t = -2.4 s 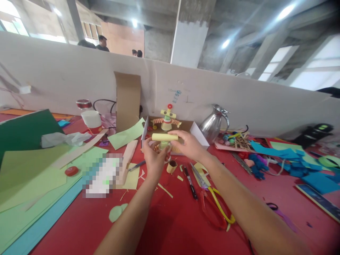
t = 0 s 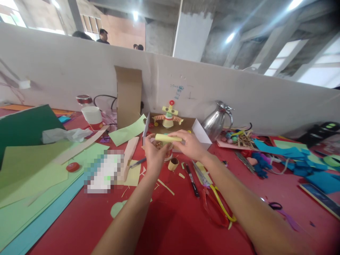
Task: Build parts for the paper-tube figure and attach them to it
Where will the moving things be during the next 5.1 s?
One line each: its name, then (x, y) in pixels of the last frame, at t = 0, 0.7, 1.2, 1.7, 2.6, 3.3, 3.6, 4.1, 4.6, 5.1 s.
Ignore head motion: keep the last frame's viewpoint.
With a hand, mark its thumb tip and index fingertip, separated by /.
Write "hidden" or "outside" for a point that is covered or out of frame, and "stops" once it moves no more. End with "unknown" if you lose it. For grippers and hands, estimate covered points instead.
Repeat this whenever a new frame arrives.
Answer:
left hand: (171, 143)/(156, 135) (170, 144)/(156, 135) (170, 145)/(156, 134) (169, 146)/(153, 134) (170, 166)/(162, 160) (166, 157)/(159, 154) (175, 148)/(162, 139) (173, 143)/(158, 135) (170, 143)/(155, 133) (171, 144)/(153, 132)
right hand: (174, 142)/(167, 137) (171, 141)/(166, 139) (172, 139)/(166, 134) (172, 143)/(166, 140) (180, 143)/(176, 127) (176, 138)/(171, 130) (175, 137)/(171, 129) (175, 140)/(169, 136) (174, 140)/(166, 134) (175, 141)/(169, 133)

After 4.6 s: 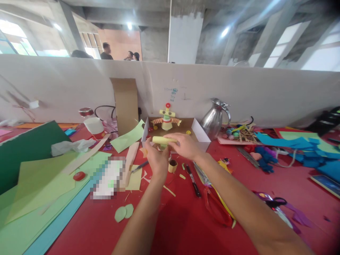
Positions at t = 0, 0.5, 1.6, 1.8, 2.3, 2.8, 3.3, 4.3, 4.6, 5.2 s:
left hand: (168, 146)/(152, 137) (168, 147)/(151, 137) (159, 147)/(145, 130) (146, 143)/(137, 130) (156, 141)/(153, 131) (170, 148)/(148, 139) (166, 146)/(149, 138) (166, 147)/(147, 137) stops
right hand: (170, 143)/(162, 138) (171, 143)/(165, 137) (173, 144)/(171, 129) (179, 141)/(179, 129) (174, 139)/(172, 136) (171, 138)/(167, 133) (168, 142)/(164, 137) (168, 144)/(163, 142) stops

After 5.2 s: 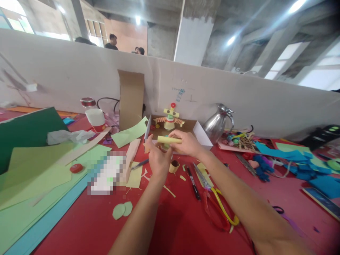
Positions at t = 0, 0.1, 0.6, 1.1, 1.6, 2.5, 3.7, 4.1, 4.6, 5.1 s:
left hand: (169, 148)/(152, 134) (169, 147)/(153, 135) (169, 150)/(156, 135) (169, 150)/(153, 135) (170, 149)/(156, 135) (150, 166)/(149, 166) (166, 138)/(174, 131) (166, 139)/(171, 131) (166, 140)/(168, 135) (169, 140)/(169, 135)
right hand: (172, 145)/(169, 140) (171, 145)/(169, 140) (171, 144)/(168, 138) (171, 144)/(167, 141) (174, 141)/(168, 135) (192, 163)/(192, 173) (176, 145)/(173, 145) (167, 144)/(164, 143) (166, 140)/(164, 140) (168, 141)/(166, 145)

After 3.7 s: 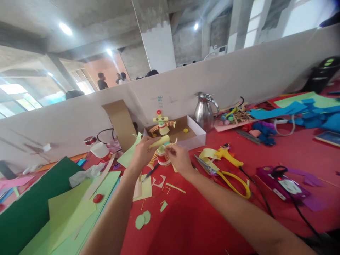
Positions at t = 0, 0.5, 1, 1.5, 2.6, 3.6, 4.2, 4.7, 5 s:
long yellow paper tube: (159, 142) (159, 142) (159, 143) (160, 143) (157, 141) (159, 145) (158, 143) (160, 146) (151, 163)
right hand: (167, 149)/(166, 150) (161, 150)/(158, 150) (158, 148)/(157, 148) (160, 147)/(160, 151) unknown

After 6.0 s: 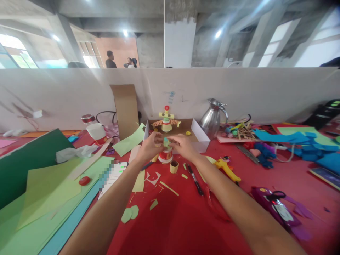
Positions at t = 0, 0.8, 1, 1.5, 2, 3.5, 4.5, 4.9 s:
yellow hot glue gun: (225, 168) (225, 168) (225, 168) (225, 163) (229, 144) (184, 144) (195, 144) (225, 161)
left hand: (165, 148)/(162, 136) (166, 147)/(165, 143) (164, 147)/(163, 144) (163, 146)/(162, 143) (162, 146)/(162, 142) (163, 147)/(164, 144) (163, 147)/(164, 142) (165, 147)/(165, 140)
right hand: (169, 144)/(165, 139) (187, 140)/(185, 141) (218, 156)/(217, 157) (227, 168)/(229, 160) (219, 149)/(214, 151) (180, 147)/(188, 160) (189, 147)/(195, 158) (226, 163)/(229, 161)

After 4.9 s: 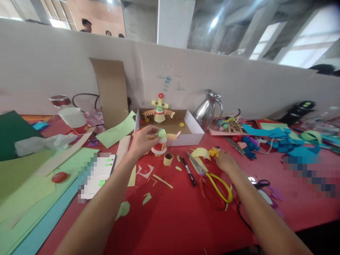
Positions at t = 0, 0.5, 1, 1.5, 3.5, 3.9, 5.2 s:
long yellow paper tube: hidden hidden hidden (190, 151) (161, 133) (160, 134) (158, 136)
right hand: (217, 156)/(220, 154) (144, 170)/(139, 165) (139, 161)/(134, 159) (188, 147)/(184, 144) (166, 136)/(160, 131) (165, 136)/(158, 132) (161, 138)/(156, 136)

